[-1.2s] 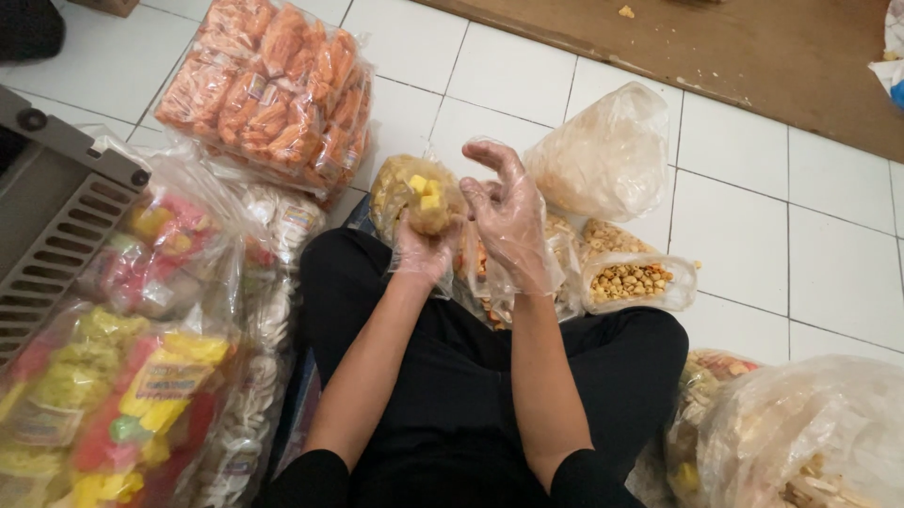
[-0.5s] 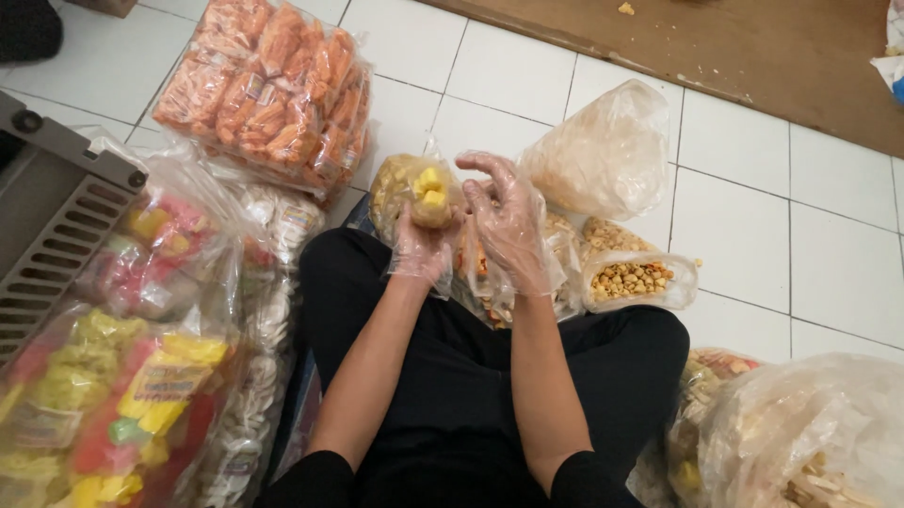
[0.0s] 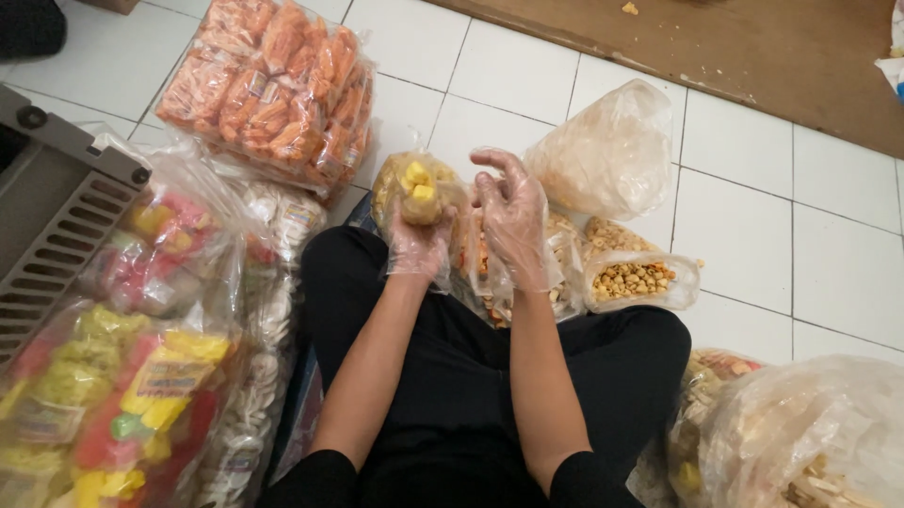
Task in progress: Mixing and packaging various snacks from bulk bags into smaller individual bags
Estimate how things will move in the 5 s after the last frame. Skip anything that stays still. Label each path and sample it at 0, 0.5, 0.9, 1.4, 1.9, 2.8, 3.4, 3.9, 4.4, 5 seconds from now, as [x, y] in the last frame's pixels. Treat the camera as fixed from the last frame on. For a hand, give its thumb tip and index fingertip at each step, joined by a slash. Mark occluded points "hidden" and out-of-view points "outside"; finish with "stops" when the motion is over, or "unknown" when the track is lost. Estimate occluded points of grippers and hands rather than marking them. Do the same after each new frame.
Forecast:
small clear bag of yellow snacks: [418, 195] [403, 195] [391, 198] [394, 196] [397, 196] [399, 196] [405, 199] [416, 201] stops
yellow snack piece: hidden hidden hidden hidden hidden hidden [447, 157] [421, 161] [441, 152] [428, 181]
left hand: [396, 189]/[429, 186] [378, 185]/[411, 181] [364, 195]/[394, 185] [366, 187]/[396, 181] [370, 192]/[403, 185] [373, 190]/[399, 183] [367, 192]/[399, 182] [386, 198]/[413, 192] [392, 193]/[423, 190] [392, 193]/[423, 191]
right hand: [483, 179]/[473, 157] [426, 217]/[426, 209] [420, 248]/[427, 222] [422, 237]/[429, 212] [516, 233]/[521, 209] [435, 216]/[443, 202] [450, 146]/[439, 145] [419, 155]/[411, 157] [432, 152]/[427, 138] [426, 180]/[430, 165]

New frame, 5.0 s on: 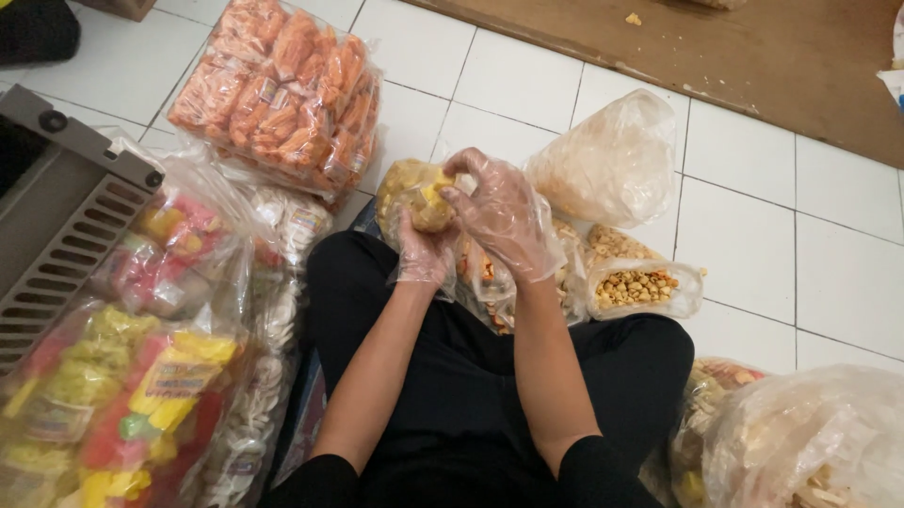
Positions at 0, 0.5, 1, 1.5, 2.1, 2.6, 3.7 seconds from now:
right hand: [440, 185]/[443, 171] [445, 174]/[459, 155] [446, 174]/[465, 168] [454, 180]/[461, 169] [448, 198]/[459, 168] [455, 181]/[459, 169] [437, 202]/[455, 179]

